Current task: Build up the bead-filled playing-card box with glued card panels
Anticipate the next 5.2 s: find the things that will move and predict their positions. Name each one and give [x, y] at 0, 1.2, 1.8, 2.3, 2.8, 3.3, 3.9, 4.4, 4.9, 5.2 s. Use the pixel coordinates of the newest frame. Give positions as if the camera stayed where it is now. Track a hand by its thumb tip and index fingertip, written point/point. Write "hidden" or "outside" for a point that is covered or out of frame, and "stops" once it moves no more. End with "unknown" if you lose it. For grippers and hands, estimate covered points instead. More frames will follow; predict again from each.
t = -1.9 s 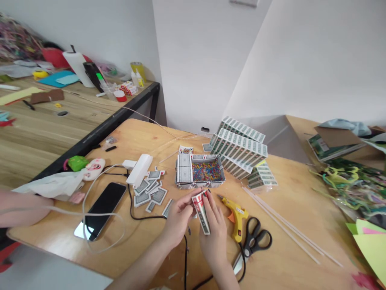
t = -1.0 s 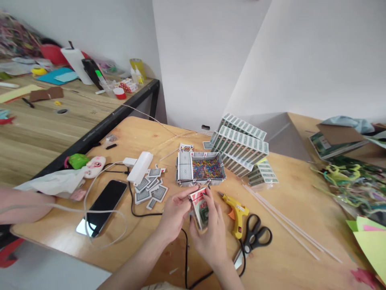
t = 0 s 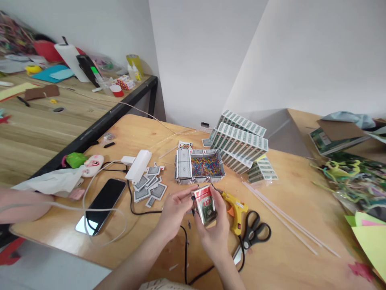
red and green playing-card pack: [205, 205] [201, 204] [203, 204] [201, 203] [204, 202] [204, 207] [202, 208] [205, 209] [215, 195] [219, 189]
left hand: [197, 199]/[198, 188] [195, 197]/[194, 187] [196, 198]/[197, 191] [194, 197]/[192, 187] [192, 195]/[194, 187] [194, 200]/[197, 195] [193, 200]/[196, 200] [195, 202]/[197, 198] [200, 191]/[205, 187] [201, 185]/[206, 176]
right hand: [200, 213]/[214, 191] [199, 212]/[206, 190] [198, 213]/[211, 191] [197, 210]/[208, 191] [197, 209]/[210, 190] [200, 212]/[212, 194] [200, 211]/[207, 197] [201, 211]/[212, 197] [208, 198]/[226, 185] [210, 193]/[230, 174]

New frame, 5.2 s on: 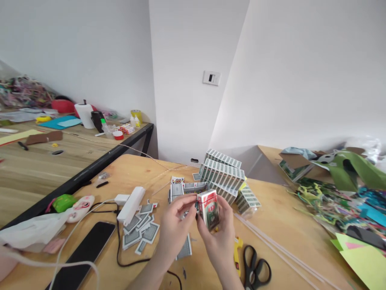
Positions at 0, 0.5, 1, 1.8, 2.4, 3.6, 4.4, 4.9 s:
red and green playing-card pack: [209, 210] [206, 210] [207, 212] [206, 221] [205, 219] [219, 212] [214, 211] [211, 215]
thin red wrapper tear strip: hidden hidden hidden hidden hidden [196, 208] [189, 192] [187, 203]
left hand: [195, 207]/[198, 200] [196, 206]/[194, 206] [195, 208]/[194, 210] [197, 218]/[194, 220] [195, 205]/[196, 218] [188, 223]/[179, 231] [179, 205]/[175, 214] [185, 207]/[176, 217]
right hand: [202, 216]/[216, 198] [199, 217]/[212, 197] [200, 221]/[216, 198] [205, 225]/[204, 202] [205, 223]/[205, 202] [229, 205]/[218, 204] [216, 208]/[216, 203] [214, 209]/[215, 204]

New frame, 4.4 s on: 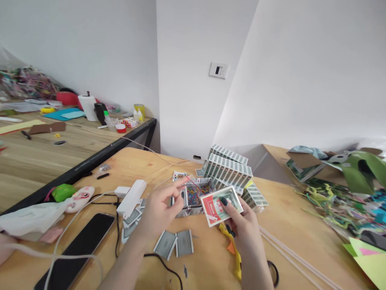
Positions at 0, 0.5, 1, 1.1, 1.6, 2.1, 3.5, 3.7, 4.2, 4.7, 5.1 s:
red and green playing-card pack: [221, 205] [217, 210] [232, 202] [236, 200] [243, 201] [245, 201] [224, 196] [223, 196] stops
thin red wrapper tear strip: [194, 184] [191, 195] [195, 209] [190, 205] [196, 190] hidden hidden hidden hidden hidden hidden
left hand: [183, 198]/[178, 207] [189, 200]/[179, 210] [199, 215]/[207, 202] [192, 207]/[202, 199] [192, 189]/[197, 186] [203, 191]/[207, 195] [206, 196]/[213, 193] [206, 196]/[213, 193] [204, 193]/[212, 193] [204, 193]/[211, 194] [208, 197]/[209, 193]
right hand: [223, 202]/[223, 198] [221, 203]/[221, 199] [240, 198]/[240, 196] [244, 198]/[244, 196] [251, 197]/[250, 198] [252, 199]/[252, 200] [231, 195]/[231, 192] [230, 195]/[230, 192] [228, 195]/[228, 193] [226, 194]/[225, 191] [226, 193]/[223, 192]

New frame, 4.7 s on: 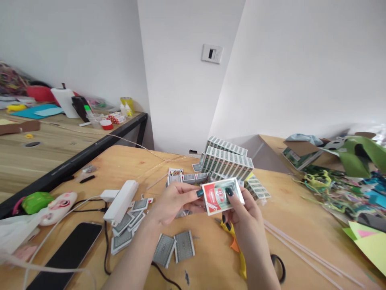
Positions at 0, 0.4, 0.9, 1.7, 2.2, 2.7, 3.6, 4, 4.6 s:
red and green playing-card pack: [222, 196] [222, 194] [222, 192] [224, 192] [222, 192] [221, 193] [220, 195] [225, 196] [213, 199]
left hand: [204, 194]/[211, 193] [208, 198]/[209, 191] [212, 197]/[207, 194] [212, 196]/[219, 197] [217, 203]/[221, 197] [216, 196]/[218, 199] [212, 198]/[215, 206] [215, 199]/[217, 202] [208, 201]/[211, 195]
right hand: [230, 192]/[227, 188] [229, 191]/[225, 189] [229, 190]/[226, 188] [232, 191]/[229, 188] [229, 190]/[228, 189] [230, 190]/[225, 187] [232, 193]/[226, 188] [234, 191]/[230, 187] [227, 195]/[213, 183]

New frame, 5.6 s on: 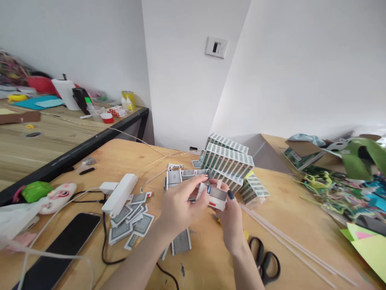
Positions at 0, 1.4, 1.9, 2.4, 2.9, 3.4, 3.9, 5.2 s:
red and green playing-card pack: [213, 196] [211, 195] [209, 192] [214, 201] [215, 195] [223, 183] [224, 189] [256, 183]
left hand: [204, 190]/[209, 180] [204, 190]/[210, 185] [195, 199]/[204, 179] [203, 196]/[210, 190] [203, 182]/[208, 180] [206, 182]/[213, 190] [210, 190]/[214, 189] [180, 174]/[184, 170]
right hand: [227, 191]/[211, 182] [225, 193]/[221, 182] [219, 194]/[221, 180] [226, 193]/[214, 186] [231, 197]/[225, 189] [212, 201]/[223, 191] [231, 200]/[253, 170] [279, 193]/[271, 178]

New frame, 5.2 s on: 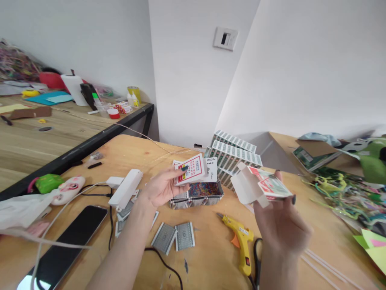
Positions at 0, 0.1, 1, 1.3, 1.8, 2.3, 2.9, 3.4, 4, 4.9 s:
red and green playing-card pack: [265, 184] [262, 185] [231, 184] [213, 176] [207, 180] [201, 185] stops
deck of playing cards: [193, 169] [193, 166] [182, 162] [177, 162] [201, 181] [194, 217] [192, 219] [203, 222] [193, 225] [186, 223]
left hand: [185, 172]/[189, 167] [182, 168]/[188, 165] [176, 166]/[180, 158] [172, 164]/[173, 152] [196, 180]/[195, 164] [183, 225]/[190, 215] [185, 226]/[190, 212] [182, 256]/[189, 234] [170, 258]/[183, 232] [183, 226]/[182, 208]
right hand: [291, 196]/[282, 179] [288, 193]/[288, 188] [234, 197]/[248, 201] [217, 184]/[216, 177] [228, 190]/[221, 176] [205, 228]/[199, 216] [200, 226]/[192, 217] [211, 230]/[207, 218] [195, 236]/[199, 217] [190, 246]/[185, 224]

